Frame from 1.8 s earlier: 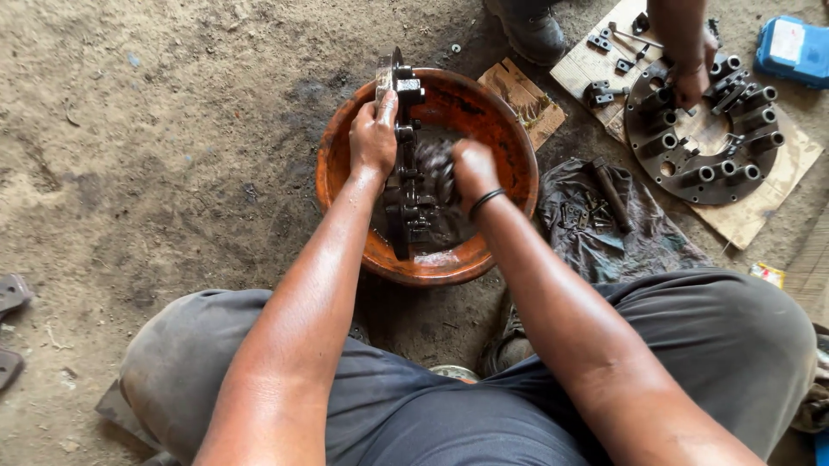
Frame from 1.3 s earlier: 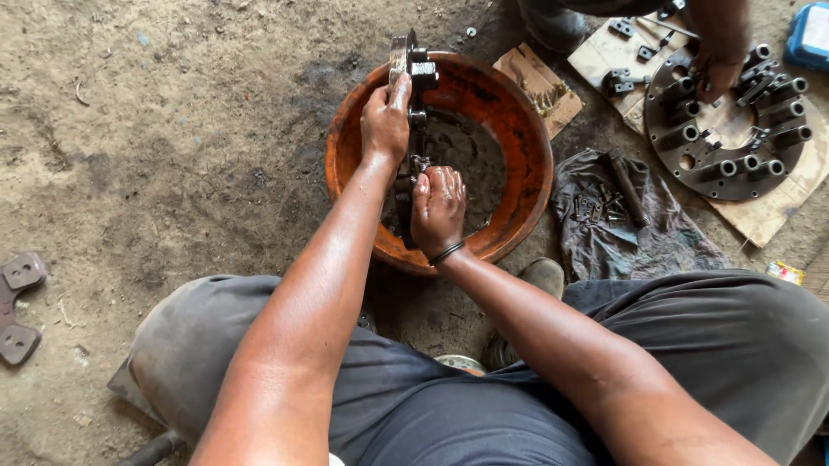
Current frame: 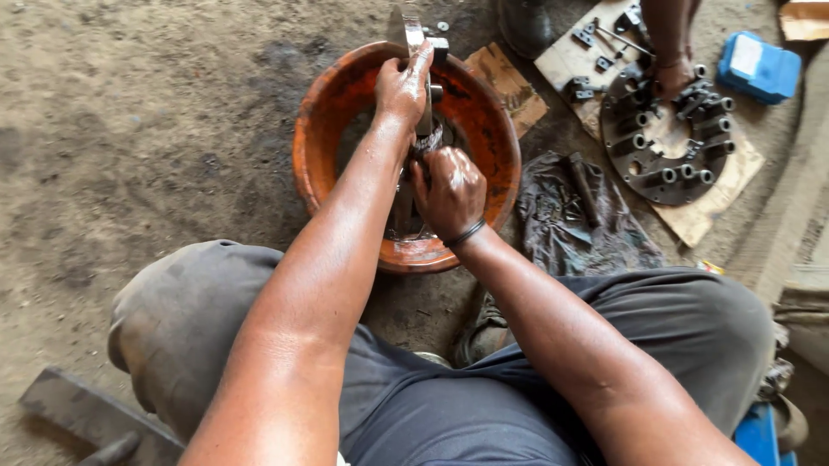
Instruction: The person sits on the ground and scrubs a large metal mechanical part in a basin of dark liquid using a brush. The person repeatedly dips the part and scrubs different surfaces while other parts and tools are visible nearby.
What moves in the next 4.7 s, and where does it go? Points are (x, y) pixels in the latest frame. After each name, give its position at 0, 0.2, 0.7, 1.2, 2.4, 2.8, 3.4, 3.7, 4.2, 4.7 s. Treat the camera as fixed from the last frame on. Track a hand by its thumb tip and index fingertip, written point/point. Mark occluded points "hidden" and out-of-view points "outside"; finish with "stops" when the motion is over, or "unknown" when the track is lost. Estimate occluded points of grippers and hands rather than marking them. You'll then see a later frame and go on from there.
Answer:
studded metal clutch pressure plate: (420, 123) (427, 122) (416, 120) (423, 144) (436, 131) (433, 128) (442, 127) (437, 135) (427, 142) (400, 149)
small dark scrubbing rag: (431, 138) (443, 157) (436, 158) (434, 132) (444, 28) (433, 121) (446, 85) (444, 111) (431, 109) (403, 97)
left hand: (430, 40)/(429, 55) (440, 38)/(430, 52) (399, 125)/(418, 145) (402, 120)/(425, 143) (423, 88)/(427, 128) (417, 88)/(432, 110) (427, 82)/(436, 119) (425, 83)/(437, 116) (414, 88)/(425, 117) (385, 97)/(407, 114)
right hand: (417, 165)/(429, 166) (428, 188)/(440, 192) (418, 187)/(430, 185) (436, 140)/(447, 136) (438, 30)/(455, 29) (428, 124)/(441, 128) (436, 112)/(450, 82) (441, 134)/(439, 125) (439, 126)/(433, 112) (408, 106)/(409, 100)

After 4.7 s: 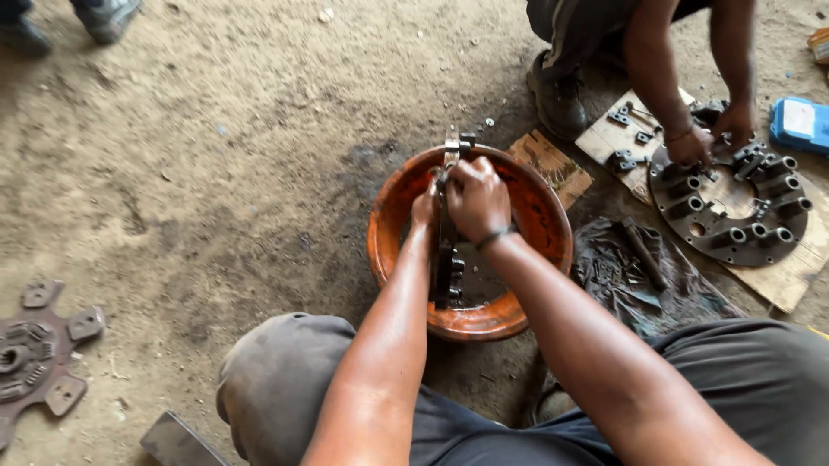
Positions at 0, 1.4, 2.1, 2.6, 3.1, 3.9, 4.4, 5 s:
studded metal clutch pressure plate: (444, 215) (445, 218) (449, 218) (449, 211) (446, 216) (442, 216) (440, 215) (426, 229)
small dark scrubbing rag: (447, 175) (452, 165) (458, 161) (459, 234) (448, 174) (454, 181) (444, 225) (431, 201)
left hand: (432, 172)/(451, 185) (436, 170)/(452, 191) (438, 172)/(454, 192) (438, 163)/(452, 192) (433, 171)/(446, 182) (433, 168)/(450, 187) (452, 160)/(458, 159) (432, 161)/(439, 161)
right hand: (451, 182)/(451, 177) (456, 172)/(454, 164) (458, 166)/(459, 155) (447, 251)/(443, 246) (457, 184)/(457, 179) (457, 196)/(454, 193) (443, 246)/(439, 234) (433, 210)/(439, 208)

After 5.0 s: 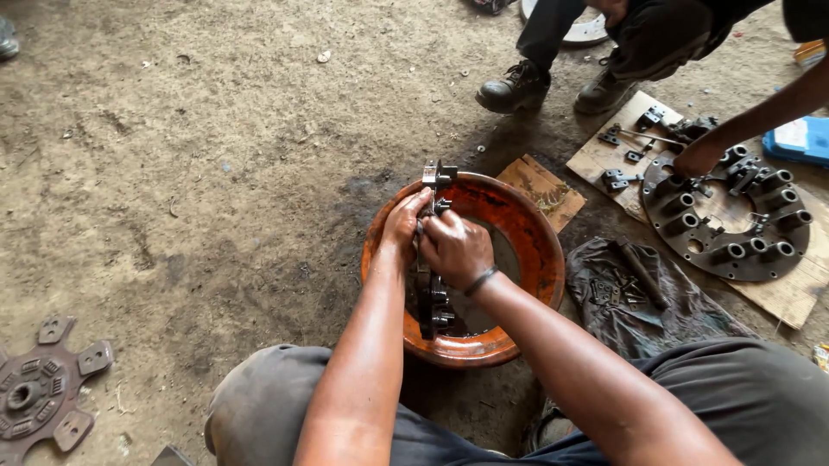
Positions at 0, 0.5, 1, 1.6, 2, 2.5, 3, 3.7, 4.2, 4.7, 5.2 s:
studded metal clutch pressure plate: (426, 252) (424, 234) (422, 239) (419, 248) (420, 242) (415, 243) (416, 248) (409, 243) (422, 253) (423, 252) (416, 250)
small dark scrubbing rag: (422, 227) (417, 276) (437, 311) (479, 289) (445, 305) (450, 305) (451, 302) (406, 219) (436, 213) (435, 215) (475, 276)
left hand: (425, 189)/(433, 187) (412, 183)/(415, 183) (405, 182)/(413, 190) (419, 210)/(402, 202) (418, 206)/(409, 211) (419, 205)/(407, 207) (420, 205)/(409, 206) (402, 190)/(398, 189) (414, 185)/(433, 201) (435, 209)/(430, 215) (425, 212)/(418, 219)
right hand: (425, 234)/(431, 232) (419, 301)/(414, 285) (437, 343)/(433, 329) (483, 278)/(485, 278) (463, 314)/(463, 310) (462, 303)/(463, 303) (455, 298)/(451, 299) (399, 249)/(404, 222) (431, 219)/(442, 208) (441, 211)/(429, 217) (470, 278)/(475, 276)

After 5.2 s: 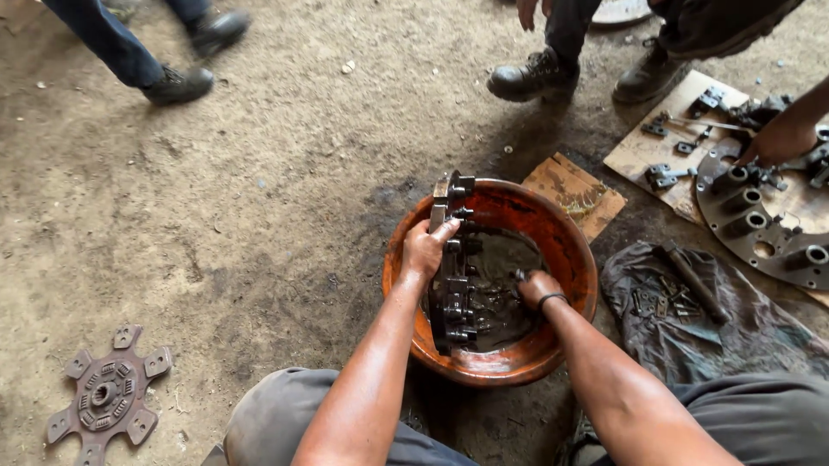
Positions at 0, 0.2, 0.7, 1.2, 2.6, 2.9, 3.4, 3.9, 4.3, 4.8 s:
small dark scrubbing rag: (521, 278) (529, 290) (512, 294) (494, 283) (473, 228) (514, 267) (518, 284) (513, 314) (494, 326) (488, 323)
left hand: (455, 222)/(450, 227) (457, 225)/(452, 229) (456, 228)/(449, 232) (456, 219)/(449, 223) (428, 197)/(439, 230) (426, 201)/(437, 233) (423, 206)/(434, 236) (422, 204)/(430, 239) (423, 205)/(429, 244) (422, 203)/(435, 233)
right hand: (516, 281)/(521, 277) (527, 306)/(523, 295) (507, 310)/(505, 305) (497, 281)/(486, 276) (483, 220)/(482, 209) (515, 263)/(519, 262) (523, 295)/(522, 284) (518, 303)/(522, 300) (509, 332)/(510, 326) (494, 331)/(483, 324)

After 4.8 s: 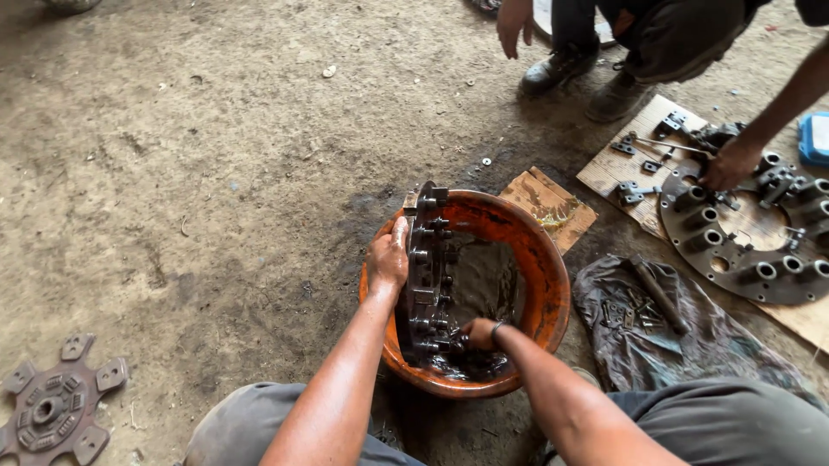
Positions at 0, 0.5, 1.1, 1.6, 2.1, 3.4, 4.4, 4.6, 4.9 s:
small dark scrubbing rag: (460, 340) (437, 231) (431, 268) (457, 313) (461, 346) (474, 276) (435, 267) (433, 265) (427, 276)
left hand: (399, 219)/(411, 250) (406, 217)/(413, 240) (399, 218)/(411, 243) (405, 223)/(412, 253) (410, 227)/(419, 254) (413, 222)/(422, 247) (406, 224)/(417, 233) (404, 222)/(416, 226) (394, 224)/(399, 227)
right hand: (466, 349)/(455, 341) (441, 239)/(437, 233) (429, 268)/(421, 282) (458, 309)/(477, 314) (478, 354)/(477, 349) (476, 260)/(468, 260) (433, 270)/(434, 264) (438, 268)/(435, 262) (425, 280)/(423, 277)

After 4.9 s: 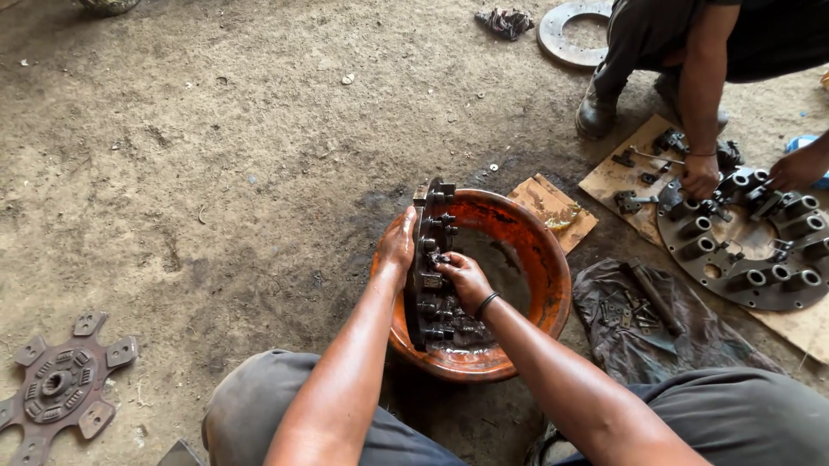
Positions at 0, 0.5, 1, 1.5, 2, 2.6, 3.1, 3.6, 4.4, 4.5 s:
studded metal clutch pressure plate: (427, 265) (424, 264) (430, 261) (439, 265) (445, 266) (440, 261) stops
small dark scrubbing rag: (438, 260) (427, 264) (453, 298) (475, 327) (463, 310) (446, 241) (433, 320) (449, 244) hidden hidden
left hand: (409, 209)/(413, 213) (407, 209)/(411, 213) (412, 210)/(414, 239) (433, 223)/(428, 235) (437, 229)/(429, 242) (440, 232)/(433, 248) (437, 234)/(430, 249) (446, 232)/(437, 249) stops
right hand: (436, 263)/(434, 261) (429, 260)/(428, 271) (459, 294)/(464, 298) (490, 323)/(481, 308) (462, 316)/(470, 317) (444, 261)/(442, 253) (431, 319)/(427, 321) (438, 251)/(446, 243) (435, 295)/(445, 298) (439, 269)/(449, 267)

